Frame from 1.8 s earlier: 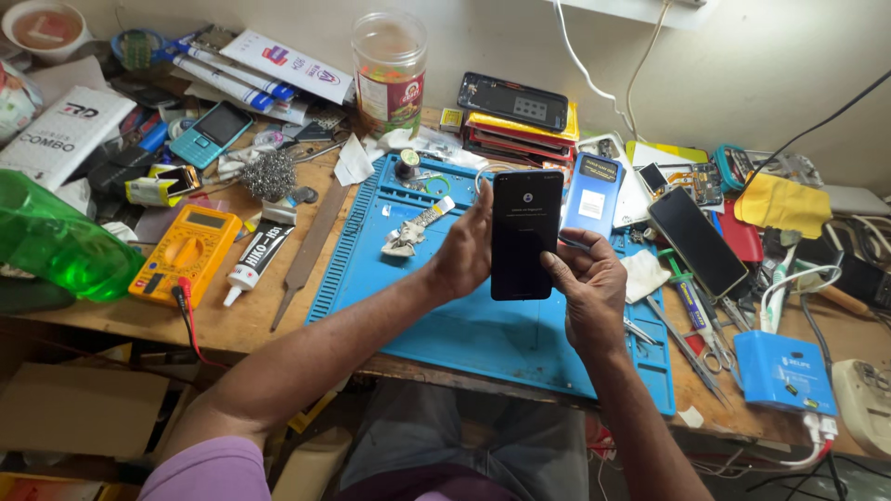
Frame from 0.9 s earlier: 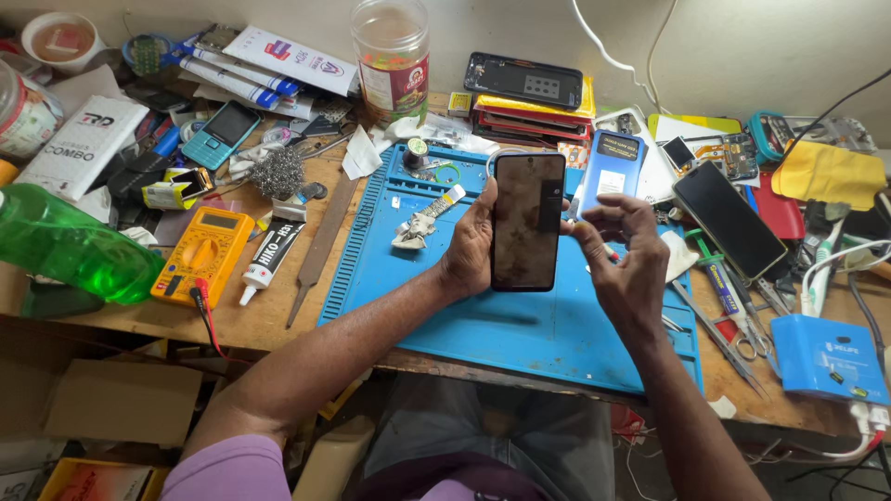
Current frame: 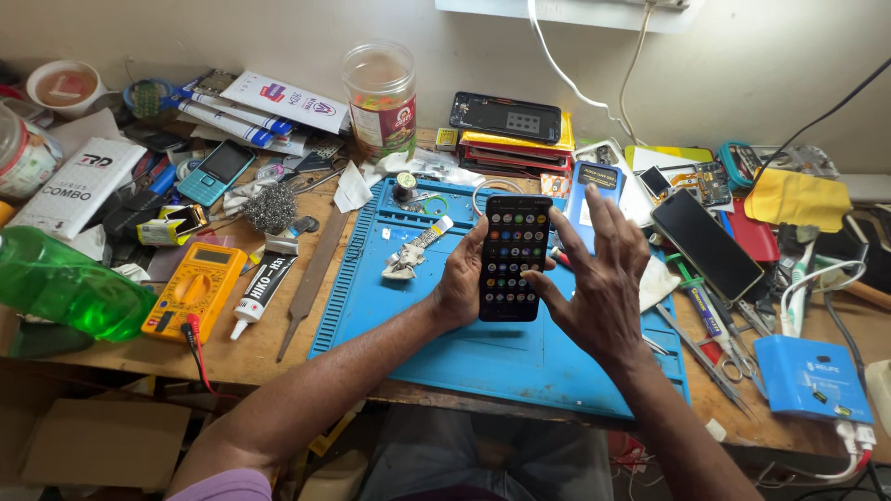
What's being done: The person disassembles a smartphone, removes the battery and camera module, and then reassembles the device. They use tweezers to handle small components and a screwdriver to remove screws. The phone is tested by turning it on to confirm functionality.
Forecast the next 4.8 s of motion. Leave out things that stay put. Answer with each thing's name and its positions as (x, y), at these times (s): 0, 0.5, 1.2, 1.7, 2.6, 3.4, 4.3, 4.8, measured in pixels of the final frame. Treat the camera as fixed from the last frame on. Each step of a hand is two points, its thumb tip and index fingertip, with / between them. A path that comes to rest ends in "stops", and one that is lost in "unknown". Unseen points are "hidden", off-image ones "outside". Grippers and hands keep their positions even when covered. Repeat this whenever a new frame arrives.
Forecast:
black smartphone with open back: (514, 259) (512, 266) (513, 257) (514, 259) (544, 248) (518, 244) stops
left hand: (482, 217)/(540, 229) (483, 224)/(536, 232) (486, 229)/(528, 224) (487, 221)/(536, 228) (553, 292)/(550, 245) (509, 241)/(529, 219) (482, 217)/(536, 222) (475, 214)/(525, 220)
right hand: (521, 278)/(553, 212) (531, 290)/(552, 238) (520, 319)/(533, 277) (531, 320)/(549, 264) (588, 308)/(619, 251) (536, 328)/(564, 263) (558, 289)/(557, 256) (551, 264)/(523, 246)

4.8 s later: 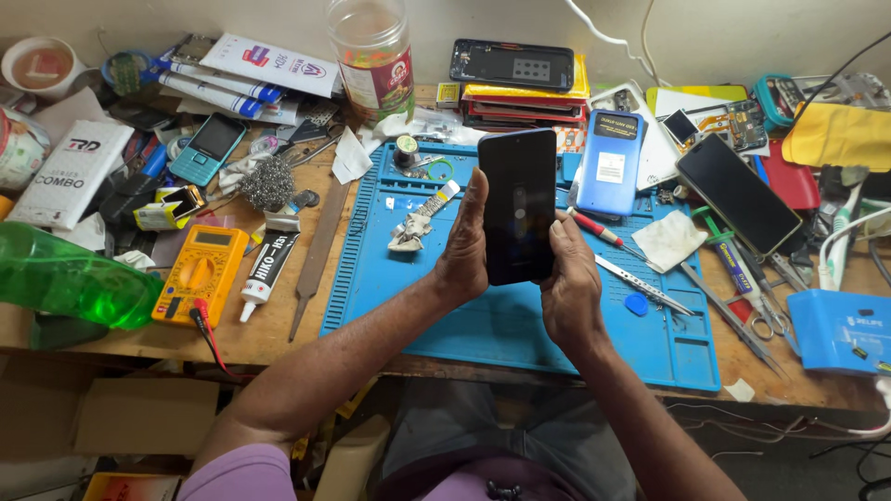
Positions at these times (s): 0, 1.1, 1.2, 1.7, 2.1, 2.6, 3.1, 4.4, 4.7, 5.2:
black smartphone with open back: (519, 206) (516, 207) (514, 206) (518, 210) (521, 211) (600, 238) (608, 246) (602, 248) (580, 247) (576, 256)
left hand: (474, 172)/(531, 175) (473, 172)/(505, 167) (472, 170)/(503, 166) (479, 172)/(499, 175) (484, 175)/(497, 174) (558, 241)/(582, 202) (576, 203)/(583, 203) (568, 196)/(577, 203) (575, 206)/(574, 210) (573, 219)/(573, 219)
right hand: (559, 222)/(529, 204) (536, 275)/(537, 231) (536, 272)/(541, 222) (543, 235)/(549, 201) (493, 296)/(570, 203) (593, 312)/(549, 244) (654, 308)/(556, 240) (649, 308)/(558, 266) (664, 227)/(647, 191) (593, 224)/(608, 189)

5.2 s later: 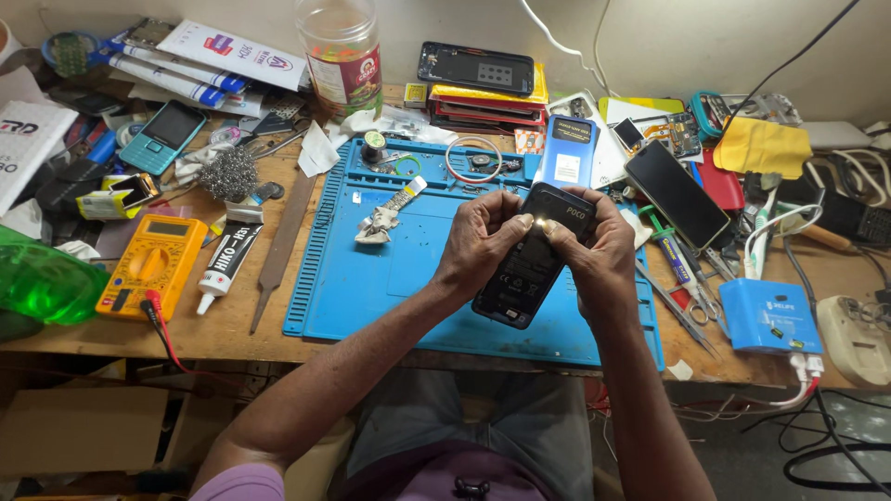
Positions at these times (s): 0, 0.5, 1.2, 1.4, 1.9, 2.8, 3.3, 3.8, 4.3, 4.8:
black smartphone with open back: (533, 256) (530, 253) (537, 238) (538, 238) (537, 241) (508, 280) (492, 268) (488, 274) (503, 289) (503, 289)
left hand: (529, 221)/(530, 221) (518, 222)/(527, 219) (529, 225)/(531, 209) (530, 223)/(531, 212) (525, 228)/(526, 216) (471, 235)/(478, 227) (448, 255)/(448, 245) (440, 308)/(454, 272) (438, 316)/(458, 281) (442, 315)/(457, 288)
right hand: (548, 225)/(561, 194) (542, 226)/(555, 198) (550, 221)/(563, 187) (549, 222)/(554, 189) (548, 235)/(555, 195) (506, 235)/(497, 208) (495, 307)/(496, 234) (492, 315)/(479, 256) (487, 336)/(470, 277) (585, 267)/(583, 243)

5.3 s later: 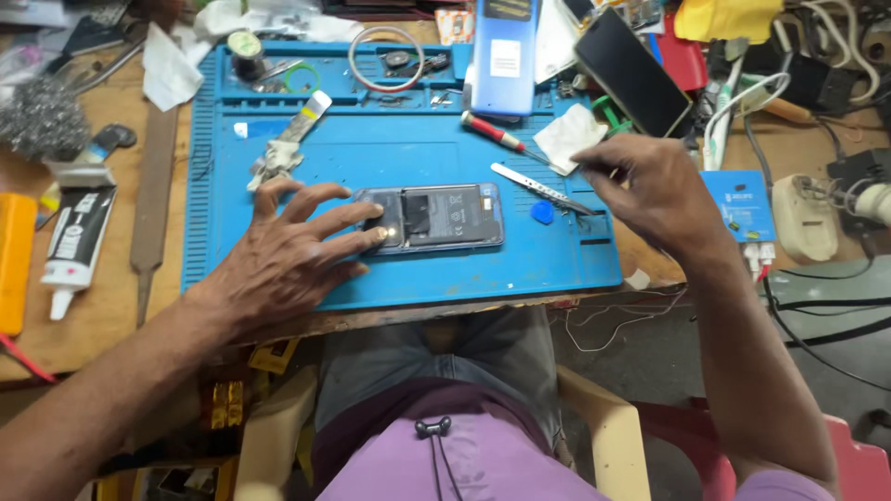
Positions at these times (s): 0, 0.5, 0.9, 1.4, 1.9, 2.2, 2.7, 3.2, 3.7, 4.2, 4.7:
black smartphone with open back: (432, 218) (432, 218) (432, 218) (432, 218) (432, 218) (432, 218) (432, 218) (432, 218) (432, 218) (442, 172) (417, 229)
red-handled precision screwdriver: (503, 138) (503, 138) (509, 94) (571, 70) (682, 219) (663, 217) (662, 212) (604, 195) (422, 101) (624, 115) (420, 103)
left hand: (361, 275)/(381, 237) (367, 280)/(388, 241) (350, 285)/(366, 246) (361, 292)/(383, 253) (368, 279)/(391, 239) (370, 278)/(391, 237) (368, 280)/(386, 242) (356, 279)/(362, 235) (356, 297)/(334, 209) (397, 170)/(374, 140) (364, 279)/(355, 217)
right hand: (588, 176)/(576, 157) (544, 161)/(537, 144) (525, 127)/(517, 83) (550, 91)/(617, 10) (643, 230)/(738, 193) (628, 230)/(716, 197) (634, 217)/(731, 192) (597, 207)/(599, 201) (417, 131)/(461, 47) (622, 122)/(629, 117) (412, 130)/(452, 50)

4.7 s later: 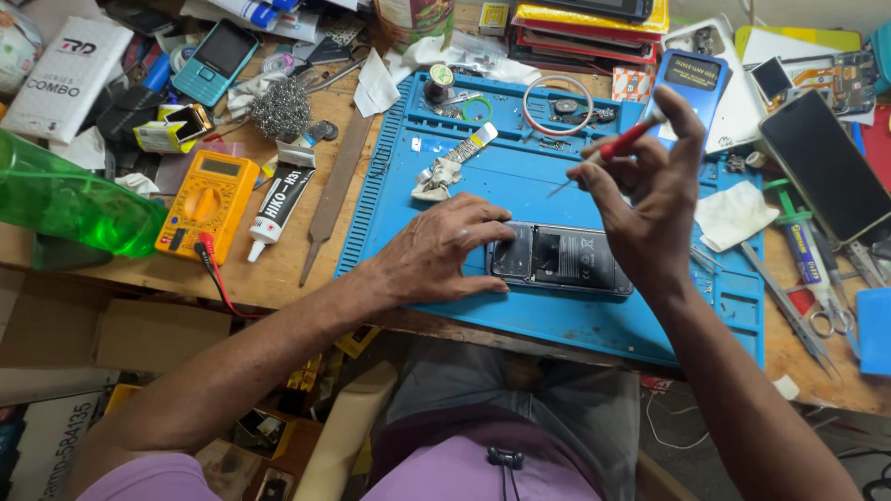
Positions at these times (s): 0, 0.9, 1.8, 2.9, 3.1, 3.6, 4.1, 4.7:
red-handled precision screwdriver: (613, 147) (554, 134) (542, 143) (569, 239) (568, 243) (561, 252) (542, 252) (552, 248)
left hand: (500, 291)/(509, 234) (490, 308)/(513, 258) (489, 304)/(510, 256) (490, 299)/(508, 255) (490, 298)/(507, 254) (490, 299)/(508, 252) (488, 297)/(512, 255) (485, 295)/(514, 259)
right hand: (589, 168)/(658, 104) (534, 155)/(585, 82) (523, 159)/(565, 93) (547, 255)/(599, 204) (548, 257)/(596, 209) (544, 265)/(587, 227) (529, 265)/(536, 225) (555, 260)/(548, 216)

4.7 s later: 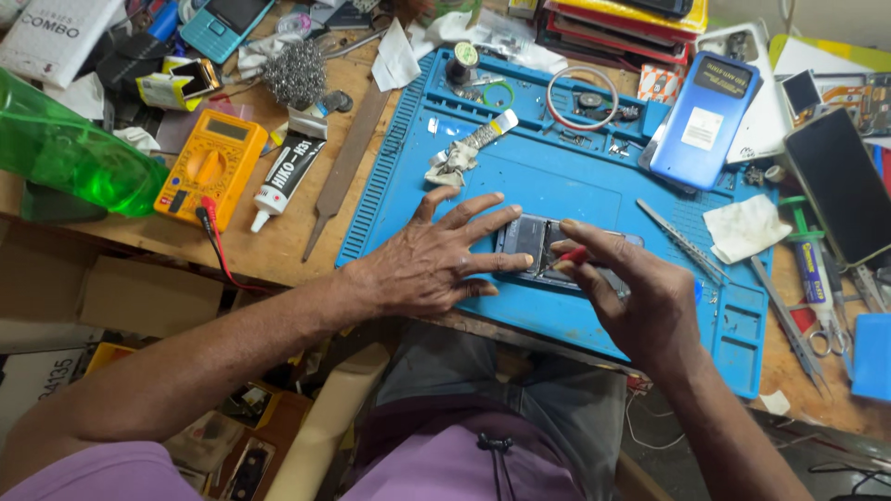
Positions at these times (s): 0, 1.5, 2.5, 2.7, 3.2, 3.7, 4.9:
red-handled precision screwdriver: (572, 257) (562, 256) (562, 256) (536, 255) (565, 265) (670, 245) (558, 243)
left hand: (497, 299)/(529, 263) (499, 297)/(526, 258) (497, 296)/(525, 261) (496, 293)/(519, 262) (496, 294)/(523, 263) (498, 297)/(523, 261) (499, 284)/(514, 242)
right hand: (574, 269)/(572, 224) (544, 262)/(557, 222) (543, 267)/(558, 228) (549, 280)/(539, 240) (559, 274)/(558, 237) (662, 237)/(744, 204) (558, 275)/(541, 257)

